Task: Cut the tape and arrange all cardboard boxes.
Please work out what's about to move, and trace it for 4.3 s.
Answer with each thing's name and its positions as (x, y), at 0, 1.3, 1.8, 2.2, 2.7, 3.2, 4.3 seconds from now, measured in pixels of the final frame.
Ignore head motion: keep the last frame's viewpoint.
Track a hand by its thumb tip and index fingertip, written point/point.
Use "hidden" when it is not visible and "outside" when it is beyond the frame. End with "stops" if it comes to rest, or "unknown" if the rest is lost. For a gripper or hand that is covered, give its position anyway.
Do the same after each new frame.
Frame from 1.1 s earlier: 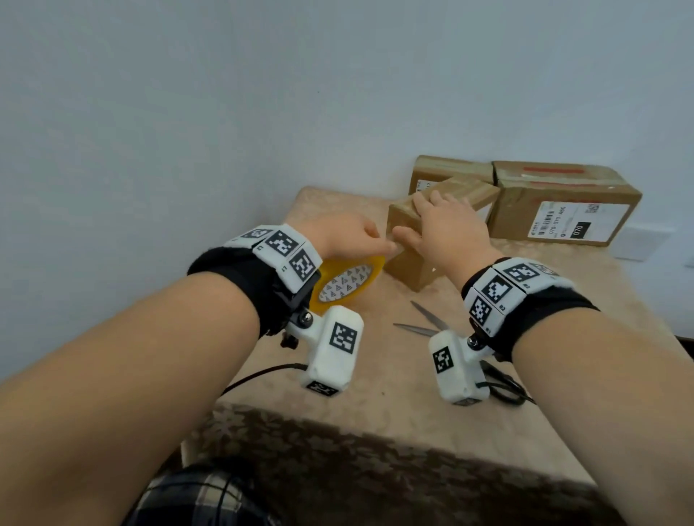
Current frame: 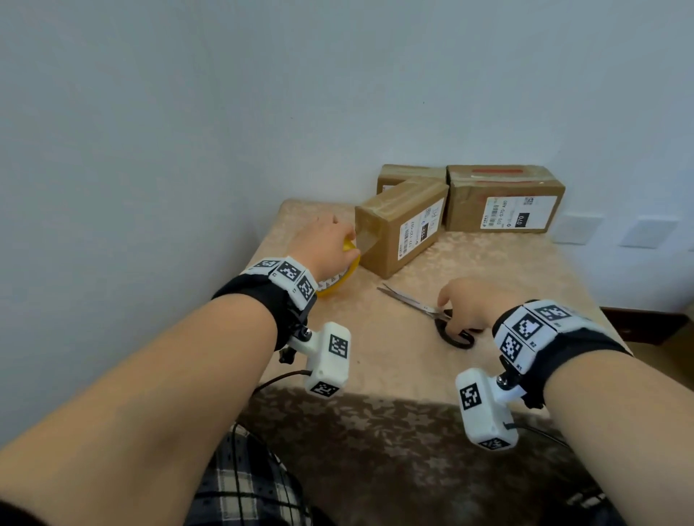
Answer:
yellow tape roll: (338, 273) (332, 264) (348, 274) (347, 278) (347, 280) (343, 289) (328, 294)
black-handled scissors: (432, 312) (390, 258) (402, 265) (406, 267) (405, 264) (418, 280) (407, 304)
left hand: (357, 245)/(353, 233) (352, 230)/(344, 234) (360, 240)/(355, 242) (367, 247)/(365, 252) (367, 246)/(364, 251) (365, 249)/(362, 253) (353, 258)/(358, 252)
right hand: (449, 327)/(445, 307) (374, 254)/(386, 274) (382, 265)/(395, 280) (391, 275)/(408, 288) (395, 269)/(405, 284) (397, 286)/(418, 299) (348, 260)/(354, 260)

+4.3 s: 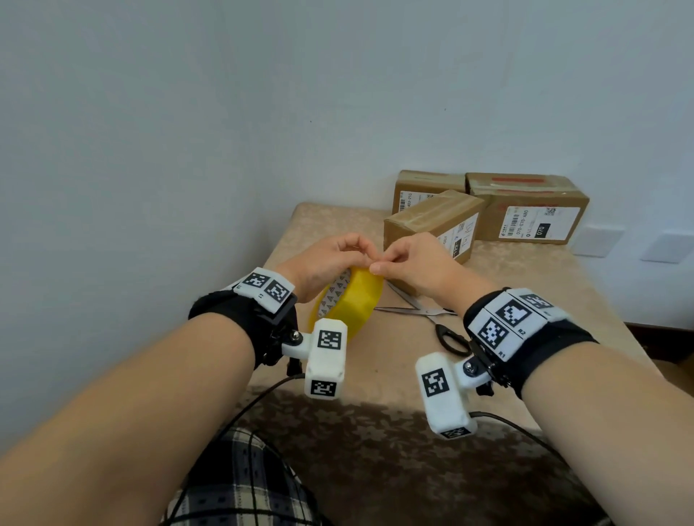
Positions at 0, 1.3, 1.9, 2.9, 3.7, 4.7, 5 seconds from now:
small cardboard box with white label: (436, 230) (436, 230) (436, 230) (439, 233) (375, 176) (358, 198) (362, 195)
yellow tape roll: (346, 300) (346, 290) (341, 284) (310, 290) stops
left hand: (375, 265)/(380, 259) (373, 252)/(369, 246) (364, 264)/(375, 247) (388, 243)/(372, 224) (337, 160)/(325, 153) (334, 194)/(319, 205) (341, 188)/(328, 196)
right hand: (369, 267)/(375, 267) (380, 243)/(373, 233) (388, 265)/(381, 270) (446, 217)/(454, 194) (411, 167)/(406, 184) (397, 208)/(403, 222) (420, 202)/(427, 210)

